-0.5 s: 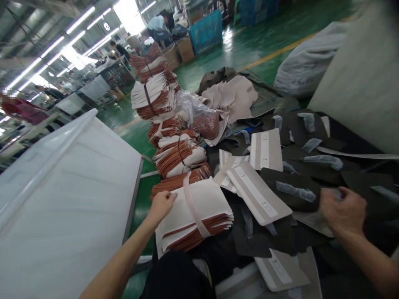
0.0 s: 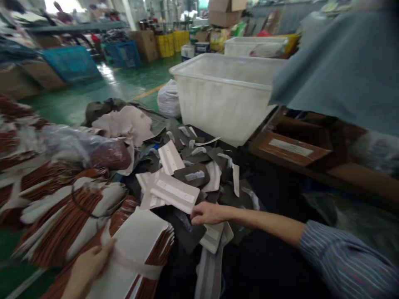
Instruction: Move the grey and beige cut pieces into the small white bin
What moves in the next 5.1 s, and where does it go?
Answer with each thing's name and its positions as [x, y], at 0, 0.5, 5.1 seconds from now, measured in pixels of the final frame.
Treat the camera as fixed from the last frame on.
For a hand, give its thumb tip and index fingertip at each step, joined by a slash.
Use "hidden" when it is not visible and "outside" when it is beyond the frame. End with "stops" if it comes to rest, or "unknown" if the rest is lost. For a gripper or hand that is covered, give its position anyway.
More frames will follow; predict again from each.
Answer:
white and brown bundle with pink strap: [134, 257] [125, 277] hidden
left hand: [114, 237]/[105, 257] [95, 235]/[94, 247] [56, 207]/[49, 210]
right hand: [192, 224]/[192, 224] [170, 288]/[180, 282] [149, 253]/[149, 243]

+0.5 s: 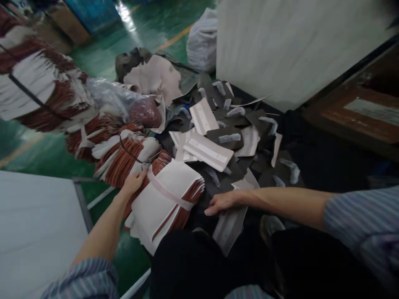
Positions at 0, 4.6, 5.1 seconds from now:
brown and white bundle with dark strap: [125, 156] [129, 161] [132, 161]
left hand: [144, 171]/[143, 179] [113, 148]/[109, 150] [116, 143]/[112, 141]
right hand: [205, 215]/[211, 215] [189, 189]/[186, 184] [150, 171]/[158, 169]

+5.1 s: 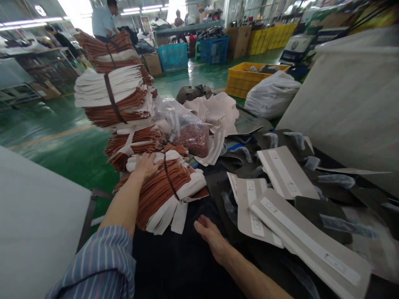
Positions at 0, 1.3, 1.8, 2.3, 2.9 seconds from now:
brown and white bundle with dark strap: [166, 188] [169, 192] [175, 174] [174, 173] [174, 159]
left hand: [161, 161]/[156, 156] [164, 162]/[157, 167] [158, 161]/[152, 167] [169, 167]/[157, 165] [186, 163]/[164, 161]
right hand: [195, 222]/[198, 216] [186, 194]/[185, 191] [192, 155]/[196, 157] [180, 180]/[194, 161] [217, 233]/[208, 217]

